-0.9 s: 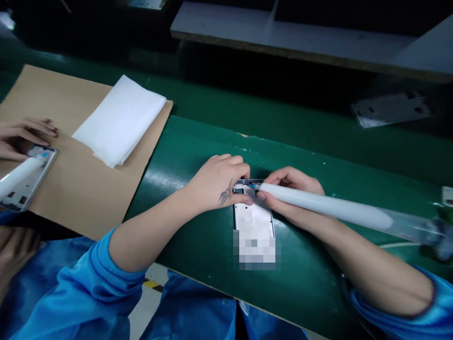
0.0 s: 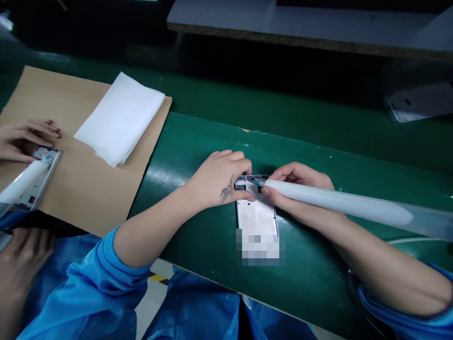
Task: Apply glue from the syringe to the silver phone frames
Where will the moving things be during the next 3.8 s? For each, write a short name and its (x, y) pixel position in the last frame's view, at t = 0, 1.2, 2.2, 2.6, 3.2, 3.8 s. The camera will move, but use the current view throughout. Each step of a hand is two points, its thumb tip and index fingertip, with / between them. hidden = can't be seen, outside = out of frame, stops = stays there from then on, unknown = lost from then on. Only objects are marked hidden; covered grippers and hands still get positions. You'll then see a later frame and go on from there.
white glue syringe: (365, 208) (368, 207) (363, 203) (363, 202) (341, 250) (376, 268)
silver phone frame: (258, 219) (258, 219) (258, 218) (257, 217) (243, 184) (432, 96)
left hand: (258, 200)/(247, 180) (259, 201)/(246, 180) (260, 203)/(248, 179) (259, 203)/(246, 178) (231, 143)/(223, 127) (196, 140)/(200, 141)
right hand: (260, 188)/(271, 183) (260, 187)/(275, 184) (261, 184)/(272, 180) (258, 184)/(270, 179) (263, 213)/(262, 179) (327, 222)/(322, 195)

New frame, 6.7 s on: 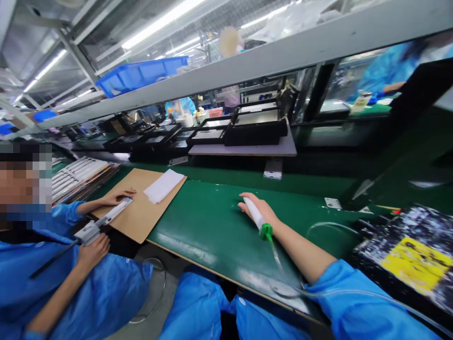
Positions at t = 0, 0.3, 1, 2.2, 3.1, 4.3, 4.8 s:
white glue syringe: (256, 213) (256, 219) (262, 216) (280, 208) (261, 210) stops
silver phone frame: (178, 161) (178, 161) (188, 159) (233, 229) (231, 222) stops
right hand: (240, 205)/(239, 198) (240, 205)/(239, 198) (243, 202)/(243, 195) (250, 198)/(256, 196) (232, 209)/(237, 205) stops

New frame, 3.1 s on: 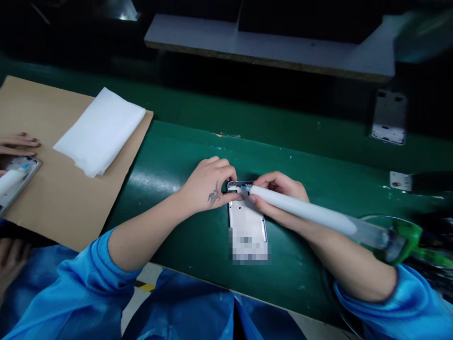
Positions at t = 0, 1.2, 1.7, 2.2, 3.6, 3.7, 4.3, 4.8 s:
white glue syringe: (326, 218) (328, 214) (329, 212) (337, 212) (340, 208) (340, 207) (328, 207) (332, 207)
right hand: (249, 195)/(257, 188) (249, 193)/(258, 190) (251, 195)/(259, 191) (252, 193)/(260, 190) (254, 189)/(263, 187) (254, 188)/(263, 187) (249, 188)/(258, 186) (252, 187)/(261, 187)

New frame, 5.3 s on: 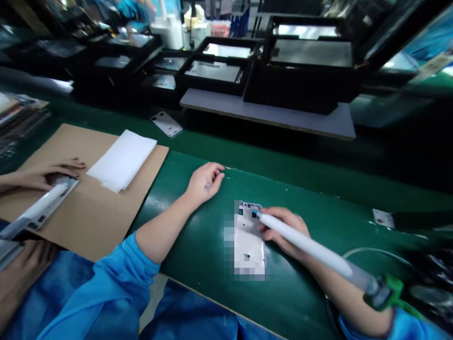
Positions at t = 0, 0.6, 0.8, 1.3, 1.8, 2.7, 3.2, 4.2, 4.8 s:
white glue syringe: (302, 230) (283, 229) (289, 195) (271, 211) (277, 207) (340, 224) (322, 220) (304, 223) (299, 226)
silver phone frame: (248, 228) (242, 219) (261, 176) (330, 153) stops
silver phone frame: (166, 123) (166, 123) (166, 123) (166, 123) (195, 122) (257, 253) (238, 237) (246, 238) (246, 238)
left hand: (224, 176)/(225, 172) (219, 180)/(221, 178) (213, 180)/(216, 178) (184, 156)/(201, 143) (200, 127)/(200, 119) (253, 238)/(259, 209) (237, 222)/(239, 203) (242, 219)/(237, 204) (242, 219)/(237, 204)

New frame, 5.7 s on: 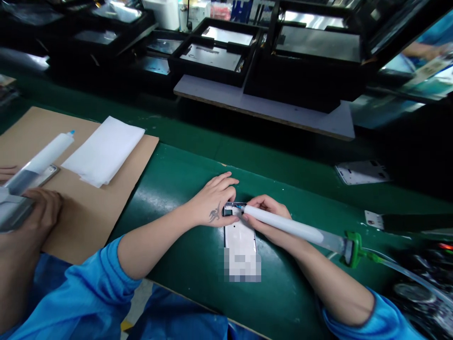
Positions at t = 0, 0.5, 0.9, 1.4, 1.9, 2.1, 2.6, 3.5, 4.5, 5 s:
white glue syringe: (297, 230) (301, 230) (305, 232) (307, 233) (308, 233) (308, 233) (306, 232) (303, 231) (312, 235) (300, 257)
silver phone frame: (241, 241) (243, 236) (241, 234) (243, 234) (244, 234) (244, 235) (243, 235) (241, 235) (242, 234) (236, 230)
right hand: (242, 214)/(248, 209) (244, 216)/(250, 211) (246, 217)/(252, 212) (247, 216)/(255, 212) (248, 216)/(255, 212) (248, 217)/(255, 212) (248, 215)/(255, 210) (245, 213)/(251, 208) (249, 212)/(258, 210) (250, 226)/(247, 208)

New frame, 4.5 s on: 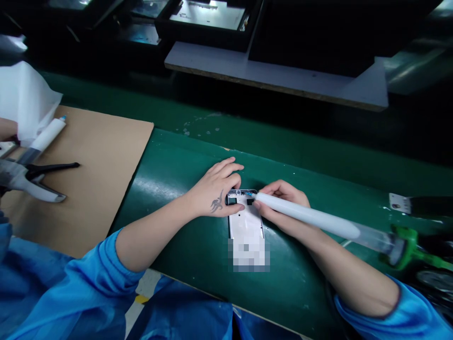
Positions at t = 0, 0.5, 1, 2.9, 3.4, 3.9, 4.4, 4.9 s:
white glue syringe: (327, 223) (312, 247) (292, 183) hidden (274, 215) stops
silver phone frame: (247, 230) (239, 224) (245, 155) (384, 160) stops
right hand: (254, 200)/(264, 196) (255, 215)/(252, 195) (267, 158)/(274, 145) unknown

